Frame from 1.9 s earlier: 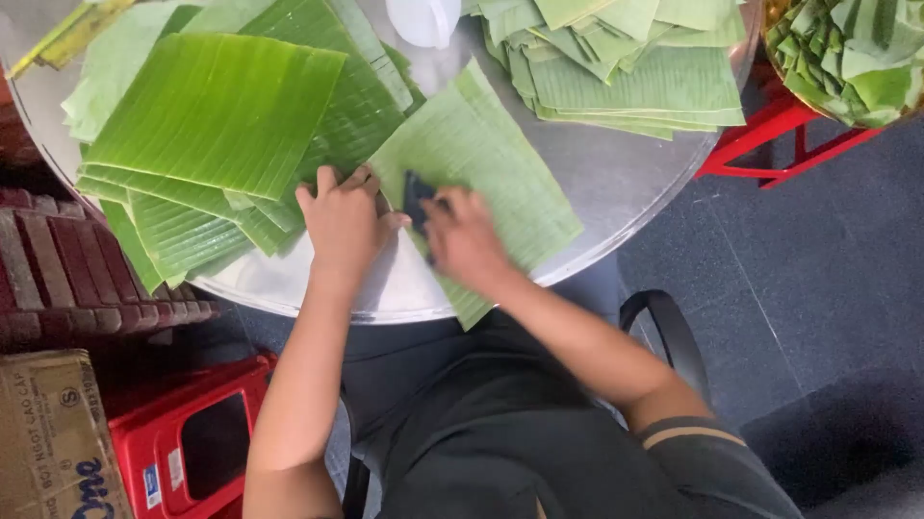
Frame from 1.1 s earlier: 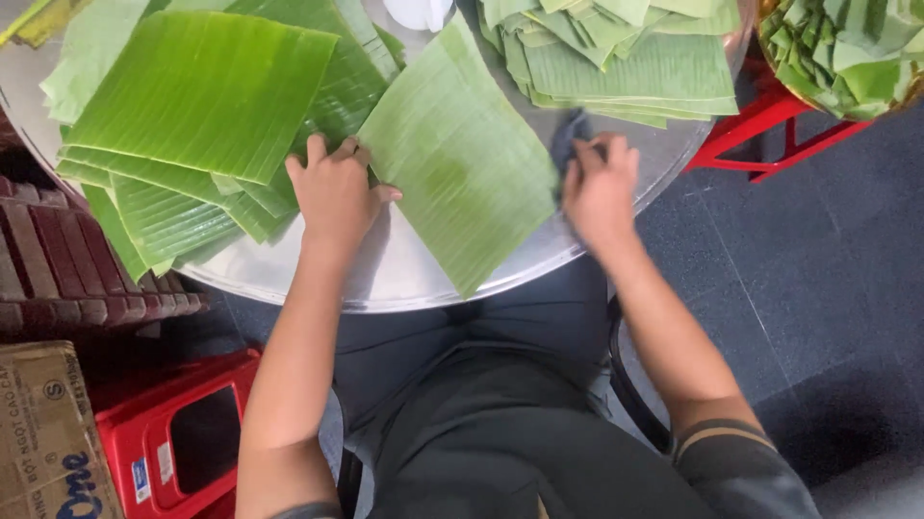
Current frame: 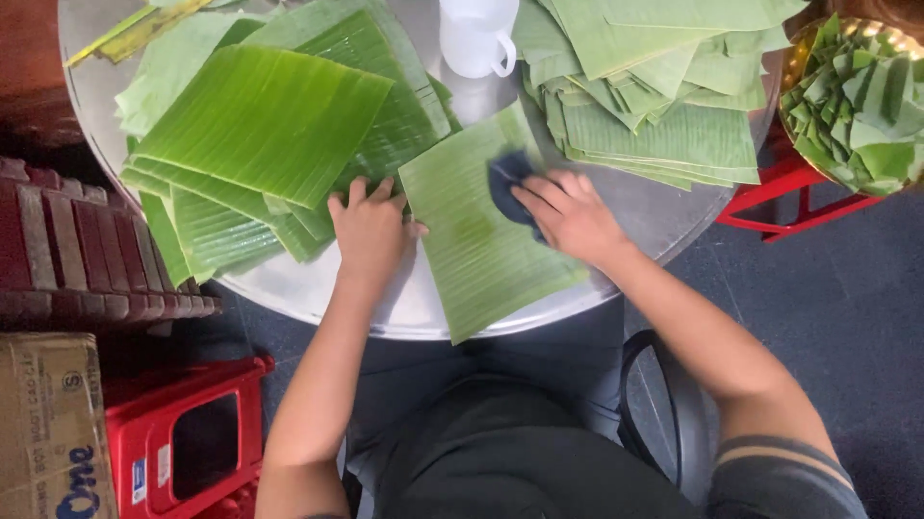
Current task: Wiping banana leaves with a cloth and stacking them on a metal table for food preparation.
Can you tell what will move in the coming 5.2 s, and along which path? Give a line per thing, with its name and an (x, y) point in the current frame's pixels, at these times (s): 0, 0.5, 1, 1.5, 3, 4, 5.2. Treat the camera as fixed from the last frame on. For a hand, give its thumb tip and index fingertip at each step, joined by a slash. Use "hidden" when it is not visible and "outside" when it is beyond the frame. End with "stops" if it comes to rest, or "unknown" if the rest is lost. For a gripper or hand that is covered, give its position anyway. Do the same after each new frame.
dark blue cloth: (513, 187) (699, 257) (614, 242) (424, 162) (630, 229) (630, 256) (682, 71)
square banana leaf piece: (488, 223) (490, 210) (481, 222) (485, 242) (288, 80) (270, 99) (270, 99)
large rectangular banana leaf piece: hidden hidden hidden hidden outside (567, 183) (519, 237)
narrow banana leaf piece: hidden hidden hidden hidden hidden (657, 12) (698, 12)
left hand: (418, 229)/(401, 201) (450, 333)/(464, 326) (377, 200)/(375, 186) (366, 225)/(369, 216) (239, 63)/outside (435, 262)/(441, 262) (418, 310)/(389, 281)
right hand: (531, 204)/(515, 187) (723, 224)/(719, 212) (623, 252)/(658, 182) (427, 191)/(417, 170) (633, 227)/(636, 207) (636, 244)/(643, 228) (718, 17)/(751, 9)

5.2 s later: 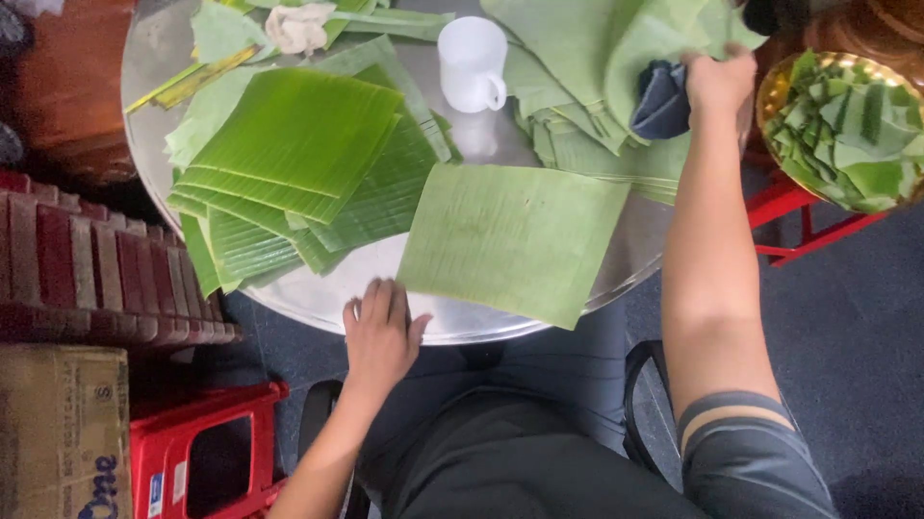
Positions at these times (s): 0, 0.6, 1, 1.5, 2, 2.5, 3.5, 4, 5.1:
dark blue cloth: (661, 101) (384, 251) (516, 291) (478, 237) (510, 176) (510, 167) (440, 249) (459, 269) (749, 254)
large rectangular banana leaf piece: (514, 242) (509, 219) (505, 223) (526, 273) (512, 280) (516, 280) (511, 250) (497, 236) (524, 233)
narrow banana leaf piece: (667, 50) (642, 99) stops
left hand: (425, 314)/(399, 288) (393, 280)/(385, 270) (399, 276)/(386, 255) (458, 291)/(412, 254) (442, 295)/(406, 251) (440, 290)/(407, 251) (430, 282)/(395, 238) (416, 274)/(389, 238) (404, 203)/(388, 230)
right hand: (687, 55)/(716, 48) (396, 256)/(388, 254) (523, 307)/(518, 301) (480, 240)/(476, 229) (504, 198)/(497, 188) (504, 190)/(506, 178) (450, 261)/(444, 245) (467, 280)/(463, 263) (780, 259)/(773, 221)

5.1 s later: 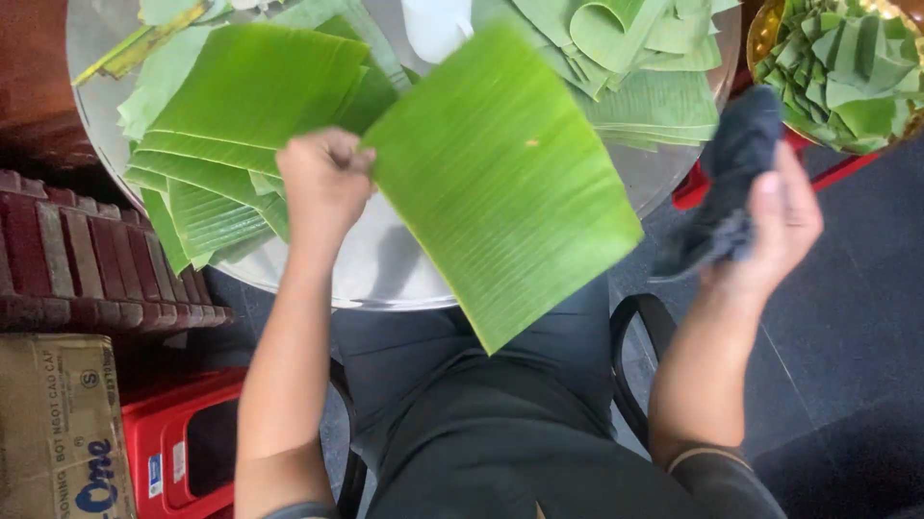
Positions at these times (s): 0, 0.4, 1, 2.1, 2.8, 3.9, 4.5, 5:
dark blue cloth: (729, 180) (387, 181) (489, 159) (637, 168) (640, 177) (417, 193) (439, 194) (409, 185)
large rectangular banana leaf piece: (502, 185) (480, 192) (475, 193) (327, 89) (311, 92) stops
narrow banana leaf piece: (618, 29) (618, 29) (618, 29) (618, 29) (556, 127) (476, 196) (483, 213) (484, 213)
left hand: (369, 156)/(352, 184) (381, 220)/(382, 213) (384, 218)/(380, 215) (367, 29)/outside (480, 129)/(478, 146) (400, 237)/(379, 204) (436, 242)/(385, 166) (439, 249)/(379, 163)
right hand: (760, 181)/(755, 143) (391, 196)/(380, 186) (483, 197)/(473, 182) (638, 185)/(637, 165) (647, 187)/(644, 172) (418, 220)/(401, 218) (450, 204)/(423, 191) (420, 201)/(408, 186)

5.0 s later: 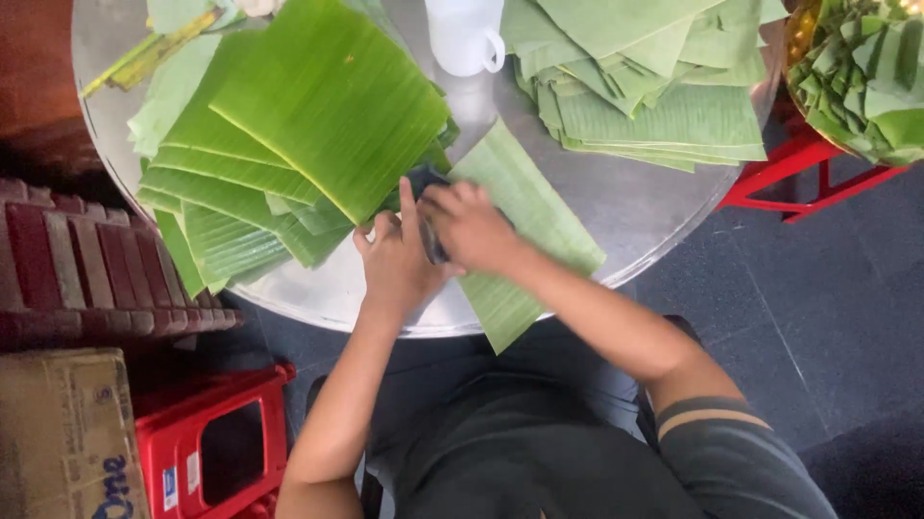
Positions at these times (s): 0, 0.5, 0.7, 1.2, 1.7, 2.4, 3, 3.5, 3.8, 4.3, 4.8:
dark blue cloth: (432, 199) (479, 149) (458, 233) (568, 203) (636, 198) (635, 204) (397, 219) (468, 125) (567, 168) (651, 190) (660, 186)
narrow banana leaf piece: (513, 234) (505, 239) (512, 232) (498, 231) (503, 226) (473, 174) (510, 205) (502, 213) (489, 208) (459, 170) (340, 119)
left hand: (465, 271)/(404, 182) (463, 269)/(405, 181) (462, 272)/(413, 185) (462, 268)/(420, 188) (478, 293)/(471, 249) (379, 194)/(372, 187) (403, 248)/(399, 242) (399, 259)/(404, 256) (422, 255)/(399, 235) (353, 213)/(360, 200) (544, 65)/(555, 61)
right hand: (444, 216)/(430, 200) (473, 179)/(465, 163) (466, 233)/(457, 223) (465, 309)/(458, 295) (618, 224)/(617, 205) (649, 200)/(649, 172) (399, 239)/(387, 224) (449, 169)/(447, 158) (531, 186)/(536, 185) (646, 200)/(642, 188) (652, 203)/(649, 192)

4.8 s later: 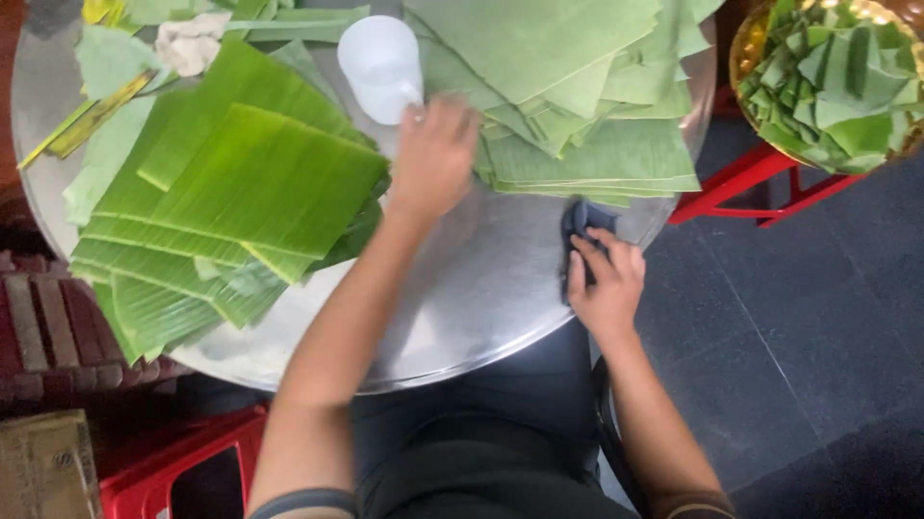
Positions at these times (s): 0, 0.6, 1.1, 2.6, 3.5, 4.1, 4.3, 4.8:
dark blue cloth: (582, 234) (581, 315) (351, 283) (450, 202) (506, 254) (466, 250) (433, 292) (632, 276)
ribbed square banana leaf piece: (534, 43) (509, 197) (430, 246) (445, 285) (439, 273) (433, 264) (443, 264) (430, 286)
left hand: (456, 122)/(466, 118) (411, 254)/(413, 257) (351, 320)/(350, 310) (396, 320)/(355, 282) (388, 325)/(352, 278) (379, 319)/(352, 270) (378, 318)/(351, 266) (418, 392)/(420, 399)
right hand: (576, 251)/(572, 240) (570, 302)/(564, 305) (351, 300)/(335, 291) (437, 173)/(436, 176) (488, 240)/(491, 231) (461, 281)/(463, 283) (440, 318)/(434, 308) (657, 259)/(650, 258)

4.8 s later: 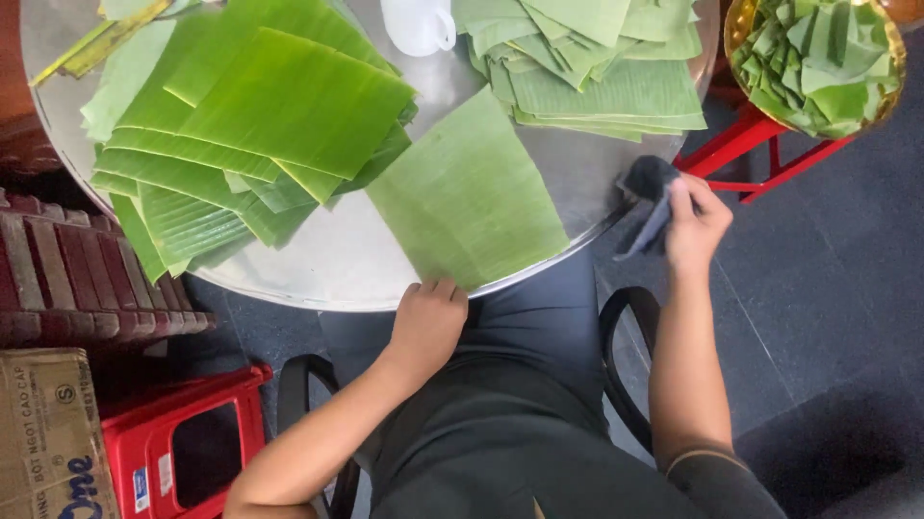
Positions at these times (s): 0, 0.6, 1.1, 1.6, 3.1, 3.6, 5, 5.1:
dark blue cloth: (650, 199) (483, 167) (457, 116) (429, 234) (644, 181) (639, 184) (389, 183) (408, 198)
ribbed square banana leaf piece: (468, 195) (481, 212) (486, 220) (486, 197) (301, 103) stops
pale banana leaf piece: (580, 14) (580, 14) hidden hidden outside outside (490, 183) (481, 180)
left hand: (451, 301)/(453, 307) (387, 209)/(378, 195) (390, 238)/(382, 224) (394, 244)/(378, 225) (562, 54)/(569, 54) (574, 31)/(572, 35) (364, 218)/(365, 208) (368, 217)/(365, 204)
right hand: (673, 181)/(667, 180) (483, 156)/(481, 159) (443, 157)/(439, 146) (446, 262)/(429, 244) (652, 176)/(651, 165) (651, 170)/(651, 159) (384, 208)/(382, 204) (404, 222)/(401, 218)

